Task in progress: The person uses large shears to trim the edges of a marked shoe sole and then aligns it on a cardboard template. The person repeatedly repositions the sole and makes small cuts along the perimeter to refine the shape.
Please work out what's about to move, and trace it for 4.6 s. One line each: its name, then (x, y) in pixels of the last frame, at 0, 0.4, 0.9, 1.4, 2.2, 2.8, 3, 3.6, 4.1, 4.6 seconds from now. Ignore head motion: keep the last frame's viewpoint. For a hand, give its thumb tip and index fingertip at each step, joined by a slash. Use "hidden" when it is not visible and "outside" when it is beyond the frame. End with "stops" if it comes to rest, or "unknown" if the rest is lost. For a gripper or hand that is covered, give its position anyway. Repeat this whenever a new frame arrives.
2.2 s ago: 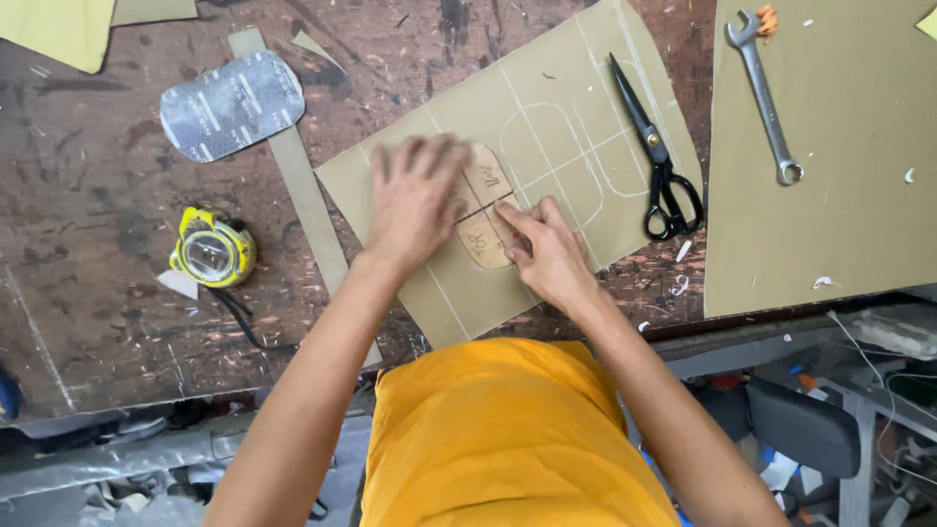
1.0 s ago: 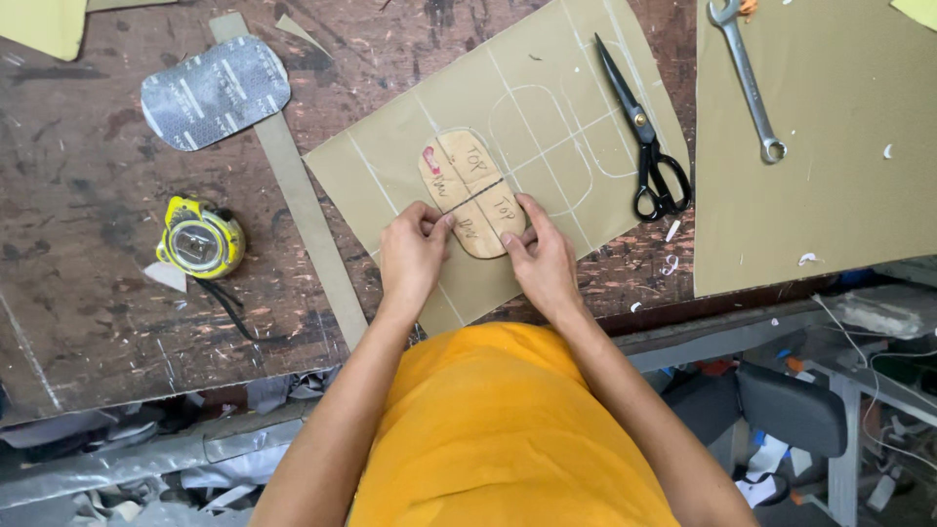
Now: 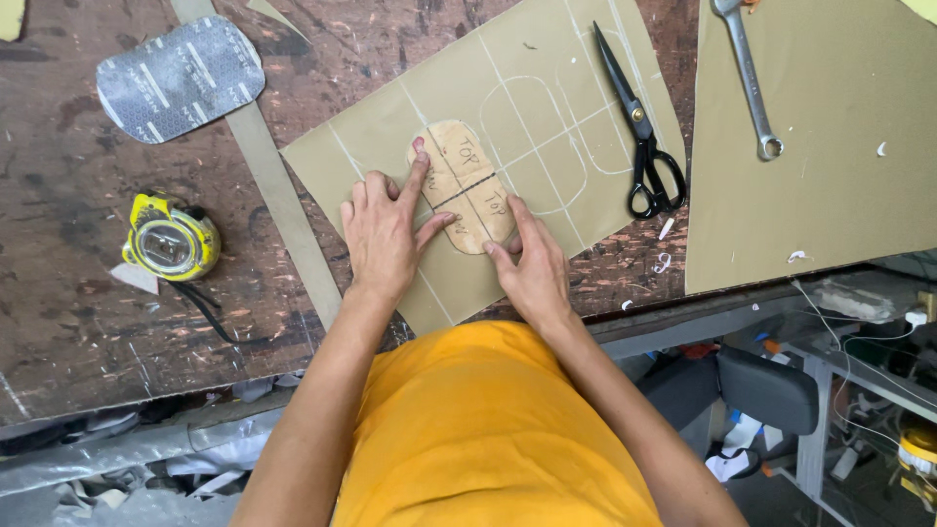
brown oval cardboard sole pattern marked TOP: (461, 187) (457, 182) (458, 179) (465, 175) (388, 142) (277, 281) hidden hidden hidden hidden
large black shears: (638, 116) (638, 116) (638, 116) (638, 116) (631, 72) (592, 198) (591, 240) (578, 218) (582, 209) (591, 209)
left hand: (453, 219)/(424, 153) (452, 231)/(419, 146) (452, 231)/(419, 141) (456, 213)/(415, 124) (346, 140)/(260, 62) (431, 330)/(69, 108) unknown
right hand: (491, 250)/(515, 193) (498, 255)/(520, 202) (495, 251)/(515, 200) (625, 209)/(655, 167) (634, 159)/(656, 125) (606, 252)/(577, 229) (596, 270)/(571, 242) (579, 279)/(557, 248) (591, 292)/(569, 258) (603, 293)/(583, 256)

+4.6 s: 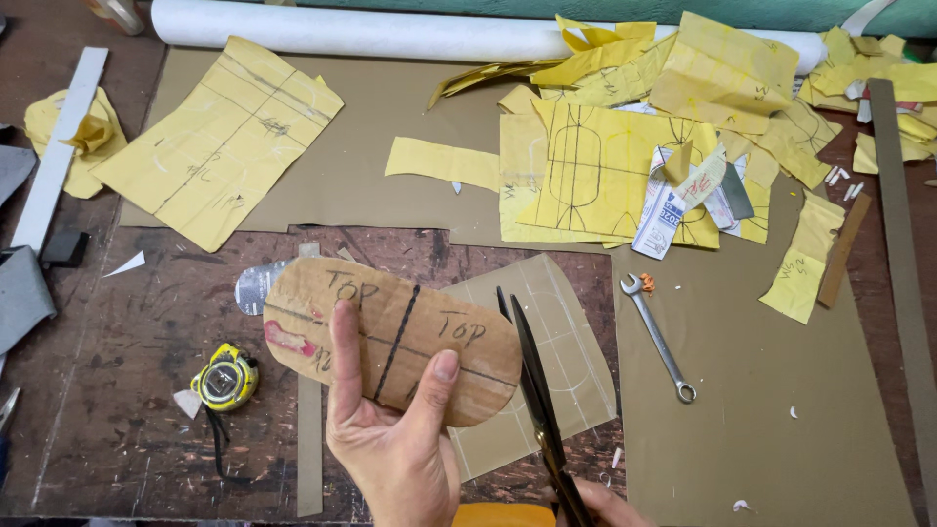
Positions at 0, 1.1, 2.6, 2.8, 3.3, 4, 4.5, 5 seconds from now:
brown oval cardboard sole pattern marked TOP: (394, 343) (397, 340) (407, 346) (411, 346) (406, 349) (408, 347) (411, 348) (417, 354)
large black shears: (546, 432) (560, 437) (578, 445) (581, 439) (573, 445) (581, 448) (596, 449) (612, 444)
left hand: (450, 363)/(349, 305) (445, 360)/(355, 299) (452, 366)/(365, 307) (454, 367)/(367, 309) (455, 375)/(369, 310) (454, 374)/(374, 309) (456, 374)/(381, 309) (459, 382)/(392, 312)
right hand: (567, 511)/(550, 479) (587, 511)/(571, 476) (616, 519)/(601, 484) (618, 517)/(603, 484) (616, 523)/(604, 489) outside/(616, 498) outside/(641, 501) outside/(660, 495)

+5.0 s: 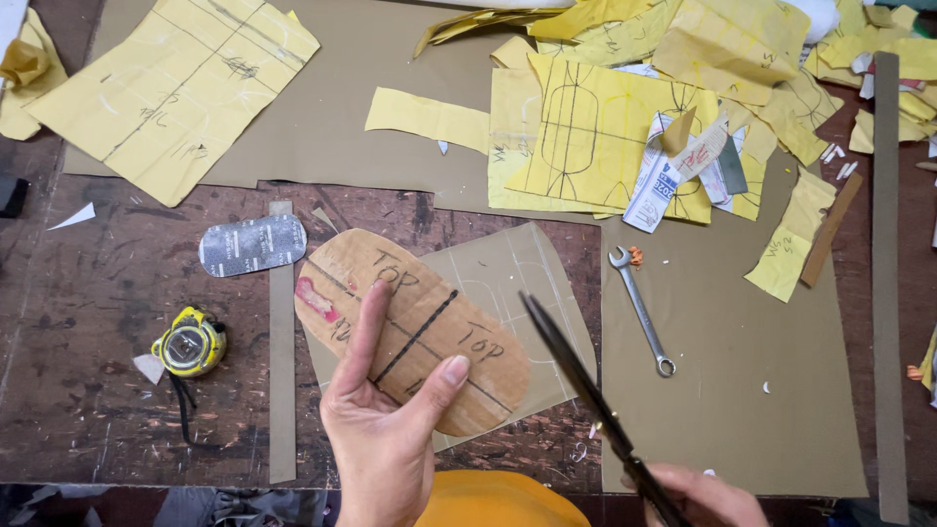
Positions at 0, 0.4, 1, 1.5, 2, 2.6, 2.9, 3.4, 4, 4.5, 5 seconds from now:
brown oval cardboard sole pattern marked TOP: (413, 334) (414, 331) (418, 330) (414, 323) (380, 312) (447, 357) (495, 420) (487, 449) (467, 417) (427, 423) (456, 420)
large black shears: (606, 420) (579, 432) (583, 434) (587, 405) (594, 361) (687, 272) (658, 273) (605, 279) (576, 370) (553, 409) (524, 426)
left hand: (460, 367)/(386, 283) (462, 367)/(387, 285) (463, 368)/(394, 284) (451, 359)/(391, 274) (436, 362)/(326, 280) (515, 421)/(446, 345) (417, 426)/(345, 343) (505, 453)/(481, 358) (471, 407)/(397, 307) (427, 425)/(364, 339) (464, 429)/(387, 343)
right hand: (667, 501)/(648, 468) (634, 519)/(619, 482) (656, 526)/(638, 474) (641, 504)/(623, 451) (632, 474)/(589, 434) (550, 384)/(578, 339) (583, 414)/(602, 363) (606, 448)/(578, 380) (605, 481)/(575, 434) (597, 474)/(565, 470) (567, 506)/(537, 474)

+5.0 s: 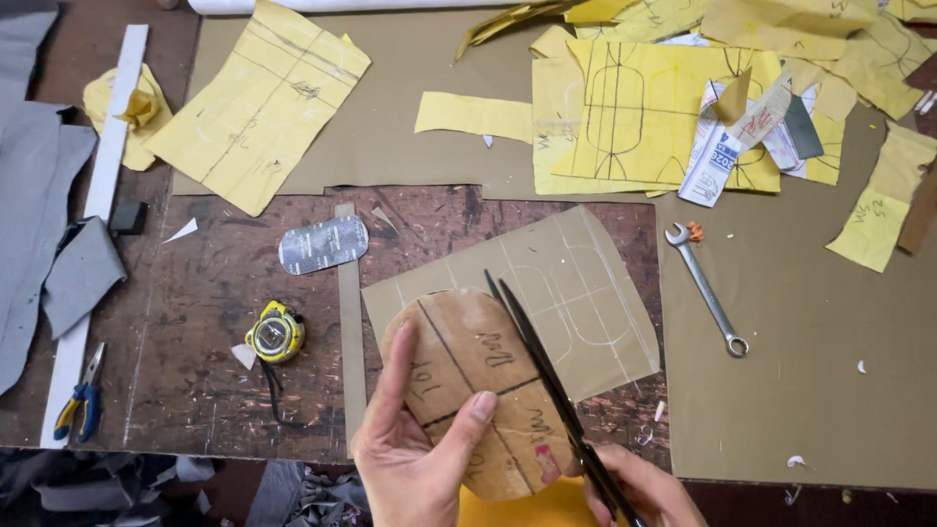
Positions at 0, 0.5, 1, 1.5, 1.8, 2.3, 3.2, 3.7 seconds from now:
large black shears: (565, 410) (568, 408) (577, 417) (578, 420) (591, 425) (611, 433) (641, 427) (631, 436)
left hand: (484, 403)/(413, 327) (484, 403)/(423, 327) (483, 407)/(426, 328) (477, 404)/(428, 324) (481, 403)/(436, 325) (486, 408)/(446, 329) (485, 417)/(459, 335) (489, 421)/(471, 339)
right hand: (608, 488)/(581, 457) (617, 496)/(588, 471) (627, 502)/(601, 479) (637, 487)/(607, 478) (652, 513)/(627, 462) outside/(650, 477) (703, 520)/(680, 464) outside/(679, 460)

